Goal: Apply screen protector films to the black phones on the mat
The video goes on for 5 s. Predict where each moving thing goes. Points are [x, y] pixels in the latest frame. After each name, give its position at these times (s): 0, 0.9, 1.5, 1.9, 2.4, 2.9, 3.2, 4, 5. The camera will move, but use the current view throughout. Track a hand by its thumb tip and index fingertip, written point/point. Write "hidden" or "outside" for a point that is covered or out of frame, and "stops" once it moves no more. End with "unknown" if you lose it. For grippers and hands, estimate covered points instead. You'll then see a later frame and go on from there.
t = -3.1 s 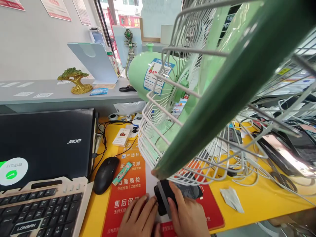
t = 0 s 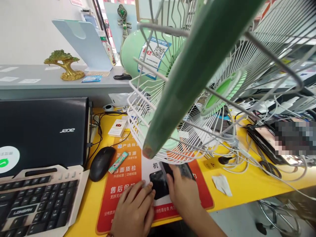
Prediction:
black and grey squeegee: [166, 173] [155, 178] [161, 177] [168, 176] [155, 183] [161, 183] [180, 174] [165, 176] [190, 172]
left hand: [150, 200]/[157, 193] [149, 199]/[154, 193] [150, 200]/[155, 193] [150, 202]/[156, 193] [147, 207]/[154, 205] [147, 206]/[152, 205] [149, 206]/[155, 196] [150, 202]/[157, 196] [149, 203]/[157, 197]
right hand: [173, 174]/[172, 165] [163, 180]/[160, 169] [165, 179]/[162, 169] [170, 179]/[169, 168] [162, 184]/[161, 174] [169, 184]/[165, 172] [184, 175]/[183, 166] [173, 180]/[169, 170] [193, 174]/[192, 166]

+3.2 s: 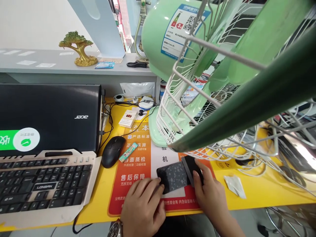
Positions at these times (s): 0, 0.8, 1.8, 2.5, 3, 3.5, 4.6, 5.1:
black and grey squeegee: [192, 170] [176, 170] [202, 169] [181, 175] [170, 175] [178, 172] [191, 168] [192, 169]
right hand: [196, 172]/[195, 162] [185, 175]/[180, 165] [207, 172]/[204, 163] [184, 183]/[183, 171] [181, 192]/[176, 175] [189, 188]/[182, 172] [199, 180]/[192, 168] [204, 178]/[197, 167]

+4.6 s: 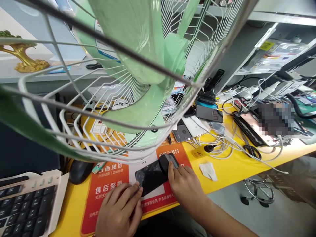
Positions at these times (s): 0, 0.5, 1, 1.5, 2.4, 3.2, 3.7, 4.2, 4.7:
black and grey squeegee: [168, 164] [170, 164] [220, 181] [226, 157] stops
black smartphone: [156, 175] [156, 175] [157, 174] [159, 174] [161, 171] stops
clear plastic backing film: [156, 175] [156, 175] [158, 174] [161, 174] [162, 169] [161, 169] [174, 164] stops
left hand: [135, 199]/[143, 189] [135, 199]/[143, 189] [135, 198]/[142, 188] [143, 191]/[142, 172] [142, 189]/[146, 167] [172, 175]/[174, 157] [169, 174]/[169, 163] [166, 171]/[168, 164] [173, 173]/[171, 156]
right hand: [177, 174]/[169, 164] [180, 171]/[173, 162] [223, 186]/[217, 184] [230, 158]/[239, 164] [149, 178]/[148, 181] [203, 179]/[199, 172] [189, 181]/[182, 173] stops

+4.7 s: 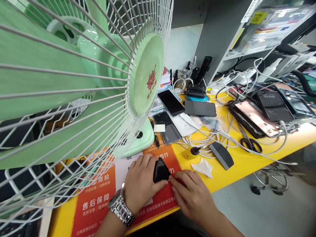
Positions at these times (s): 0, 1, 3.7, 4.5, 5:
black smartphone: [148, 176] [148, 177] [143, 182] [138, 185] [139, 184]
crumpled white wipe: [203, 168] [203, 168] [199, 168] [156, 158] [158, 158]
clear plastic backing film: [160, 170] [160, 170] [208, 114] stops
left hand: [163, 179]/[159, 161] [164, 182]/[155, 164] [124, 197]/[121, 179] stops
right hand: [176, 187]/[169, 179] [175, 187]/[169, 180] [207, 179]/[202, 176] [158, 163]/[154, 169] [154, 167]/[151, 174]

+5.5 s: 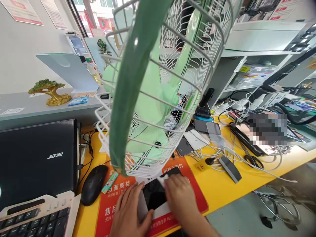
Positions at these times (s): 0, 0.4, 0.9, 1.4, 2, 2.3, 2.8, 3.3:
crumpled white wipe: [163, 178] [181, 178] [165, 180] [151, 189] [149, 191] [147, 183] [150, 182] [145, 190]
right hand: [168, 182]/[167, 189] [186, 180]/[184, 186] [172, 182]/[172, 187] [155, 189]/[157, 192] [153, 195]/[156, 196] [151, 189]/[153, 191] [155, 185]/[156, 188] [152, 199]/[152, 198]

